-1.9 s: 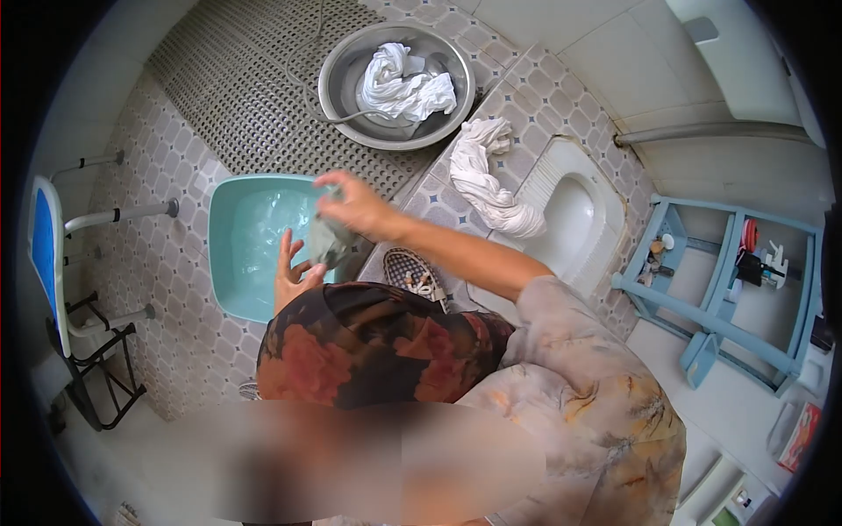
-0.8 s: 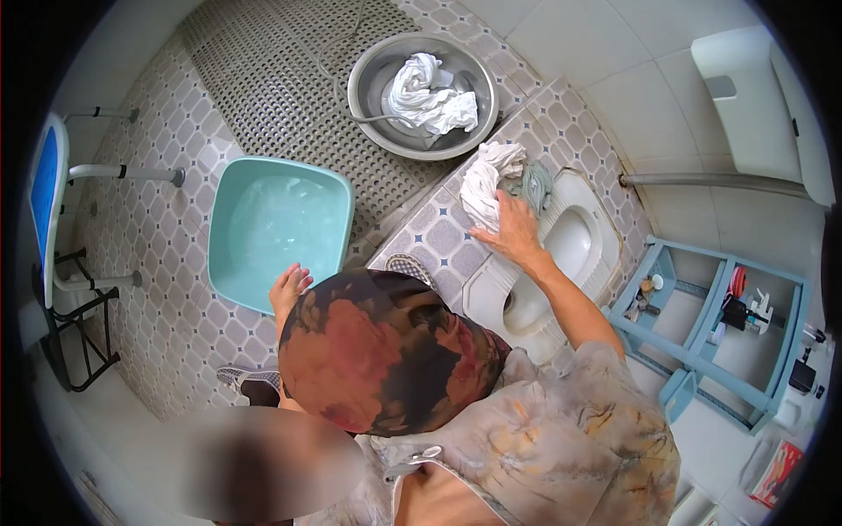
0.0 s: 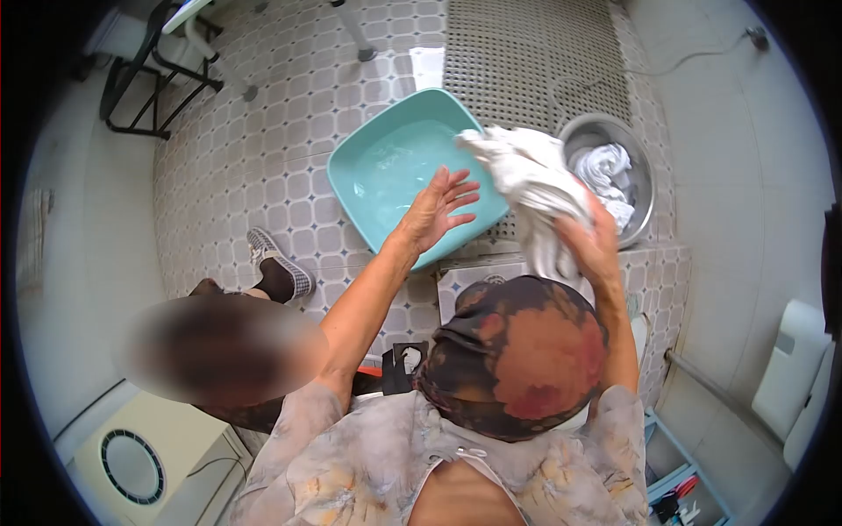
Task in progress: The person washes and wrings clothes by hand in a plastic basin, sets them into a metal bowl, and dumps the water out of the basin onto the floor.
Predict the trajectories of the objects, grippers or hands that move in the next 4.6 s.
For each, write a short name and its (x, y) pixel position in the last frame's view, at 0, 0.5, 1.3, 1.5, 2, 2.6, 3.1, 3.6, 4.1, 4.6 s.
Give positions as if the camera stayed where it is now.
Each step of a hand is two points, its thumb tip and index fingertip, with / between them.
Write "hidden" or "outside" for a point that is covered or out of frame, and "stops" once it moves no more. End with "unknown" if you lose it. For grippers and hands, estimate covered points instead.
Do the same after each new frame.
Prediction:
off-white garment: (539, 191) (420, 177) (418, 164) (423, 182) (410, 177) (420, 158) (427, 160) (409, 201) (359, 222) (406, 177)
left hand: (441, 169)/(465, 176) (381, 186)/(358, 180) (404, 185)/(383, 170) (406, 208)/(389, 202) (397, 240)/(380, 220) (417, 242)/(400, 223) (424, 241)/(408, 228) (402, 245)/(404, 227) (302, 271)/(286, 165) (417, 239)/(416, 221)
right hand: (552, 222)/(561, 181) (451, 148)/(460, 139) (423, 160)/(421, 142) (434, 164)/(434, 153) (430, 142)/(417, 132) (439, 94)/(436, 94) (432, 77)/(426, 76) (429, 202)/(431, 174) (440, 180)/(427, 190) (446, 166)/(442, 163)

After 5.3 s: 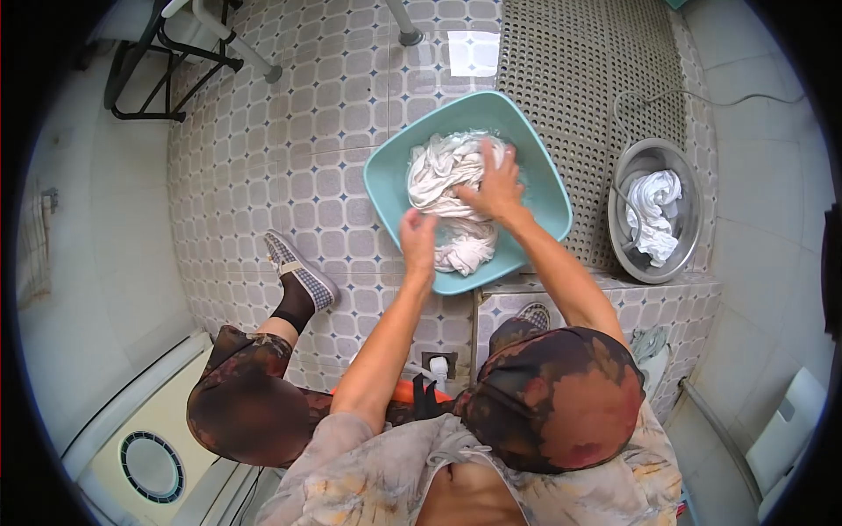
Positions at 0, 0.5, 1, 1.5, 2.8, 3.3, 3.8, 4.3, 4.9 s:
off-white garment: (450, 191) (445, 225) (460, 205) (462, 202) (462, 204) (465, 220) (462, 228) (484, 203) (528, 171)
left hand: (438, 216)/(426, 208) (409, 189)/(439, 186) (436, 202)/(425, 184) (430, 185)/(419, 181) (439, 192)/(413, 168) (442, 212)/(419, 203) (434, 210)/(437, 208) (431, 222)/(416, 199) (422, 201)/(426, 184)
right hand: (475, 179)/(489, 145) (398, 271)/(397, 253) (474, 177)/(489, 162) (465, 190)/(472, 164) (476, 171)/(483, 145) (466, 194)/(470, 178) (466, 184)/(479, 187) (548, 142)/(523, 143) unknown

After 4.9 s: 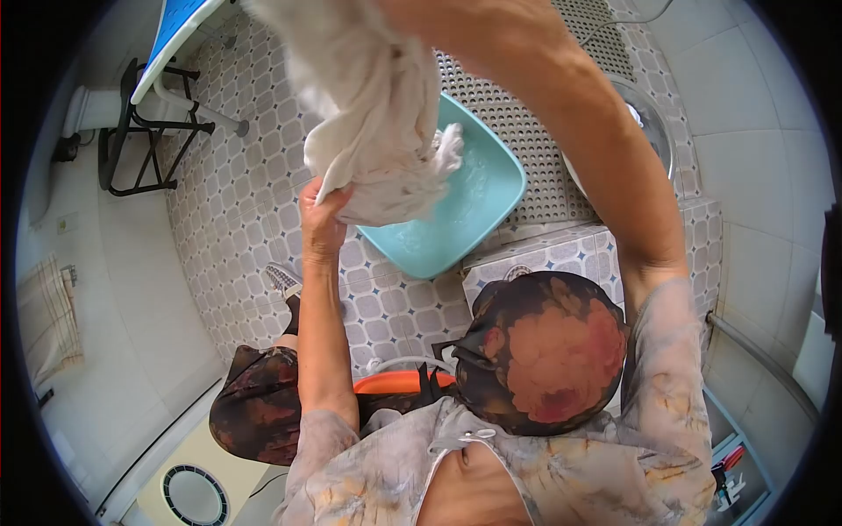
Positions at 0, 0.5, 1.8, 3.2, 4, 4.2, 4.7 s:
off-white garment: (375, 125) (413, 197) (418, 186) (405, 211) (412, 185) (432, 189) (414, 192)
left hand: (353, 189)/(354, 174) (426, 255)/(424, 245) (383, 182)/(367, 167) (367, 193)/(401, 188) (405, 207)/(384, 180) (409, 200)/(400, 168) (375, 195)/(399, 204)
right hand: outside (439, 201)/(447, 188) (445, 176)/(442, 146) (378, 251)/(368, 237) (422, 174)/(421, 142) (404, 184)/(397, 152) (400, 194)/(409, 180)

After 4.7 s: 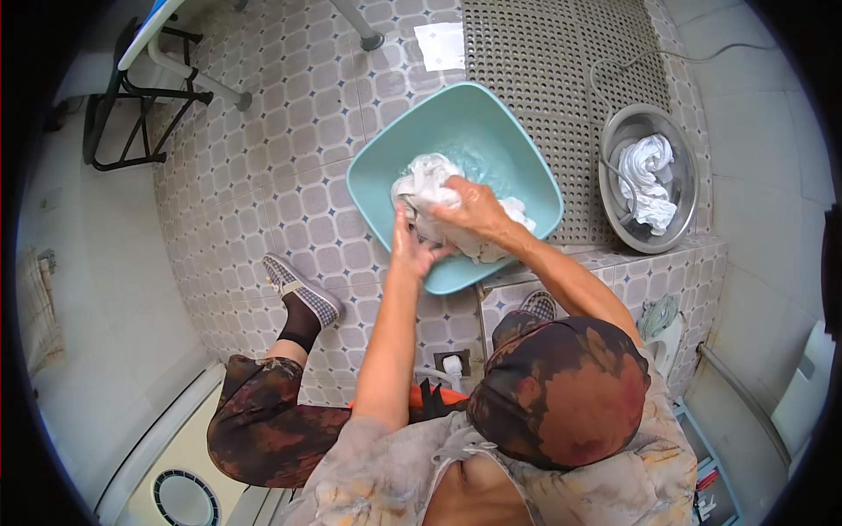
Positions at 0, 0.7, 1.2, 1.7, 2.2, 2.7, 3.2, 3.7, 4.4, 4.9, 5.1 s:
off-white garment: (445, 204) (453, 197) (451, 194) (452, 205) (450, 220) (459, 198) (449, 201) (454, 203) (459, 212) (473, 215) (461, 228)
left hand: (399, 202)/(420, 210) (421, 198)/(412, 183) (420, 201)/(390, 186) (411, 191)/(398, 192) (418, 186)/(432, 183) (417, 188)/(413, 183) (423, 197)/(381, 177) (394, 188)/(390, 187) (334, 172)/(329, 147) (467, 182)/(450, 162) (468, 176)/(451, 173)
right hand: (435, 209)/(443, 191) (482, 169)/(497, 164) (450, 166)/(458, 138) (460, 181)/(460, 141) (397, 266)/(405, 256) (469, 146)/(478, 138) (469, 181)/(468, 148) (516, 208)/(505, 192) (540, 177)/(515, 165) (450, 110)/(481, 106) (423, 125)/(453, 113)

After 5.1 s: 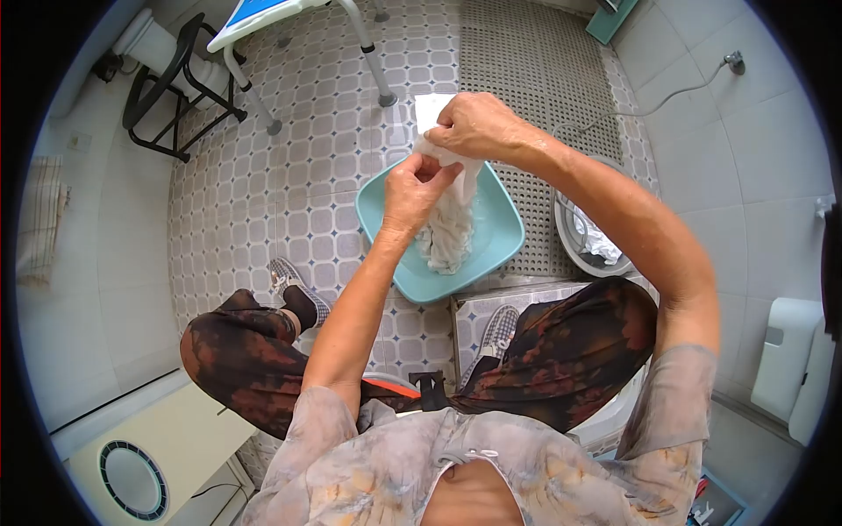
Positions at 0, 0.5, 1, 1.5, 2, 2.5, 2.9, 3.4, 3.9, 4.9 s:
off-white garment: (447, 204) (409, 222) (393, 234) (399, 221) (413, 205) (435, 147) (437, 139) (419, 193) (432, 215) (424, 212)
left hand: (454, 173)/(444, 174) (455, 198)/(436, 177) (425, 194)/(425, 200) (383, 185)/(382, 176) (391, 210)/(387, 194) (372, 159)/(390, 156) (272, 13)/(288, 14) (370, 163)/(375, 160) (418, 226)/(421, 198) (394, 164)/(406, 165)
right hand: (434, 133)/(449, 134) (430, 156)/(433, 163) (454, 189)/(444, 177) (428, 191)/(421, 200) (458, 110)/(453, 119) outside unknown

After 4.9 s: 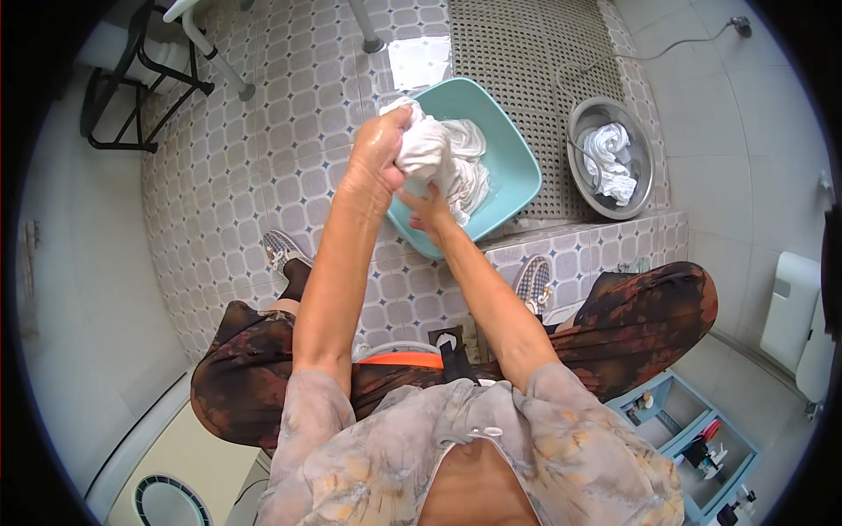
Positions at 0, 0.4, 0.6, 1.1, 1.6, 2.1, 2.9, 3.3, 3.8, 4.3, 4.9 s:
off-white garment: (441, 160) (430, 156) (433, 169) (432, 165) (339, 183) (449, 153) (435, 168) (438, 174) (511, 56) (443, 165) (539, 119)
left hand: (409, 109)/(422, 110) (377, 117)/(387, 120) (408, 144)/(413, 156) (385, 137)/(392, 135) (282, 197)/(331, 95) (372, 162)/(387, 146) (416, 213)/(413, 198) (410, 202)/(398, 177) (422, 152)/(405, 135) (422, 196)/(406, 166) (446, 171)/(416, 131)
right hand: (410, 187)/(420, 181) (462, 170)/(452, 170) (455, 173)/(444, 172) (441, 192)/(406, 209) (445, 130)/(407, 130) (503, 20)/(466, 41) (445, 131)/(448, 145) (448, 150)/(456, 149) unknown

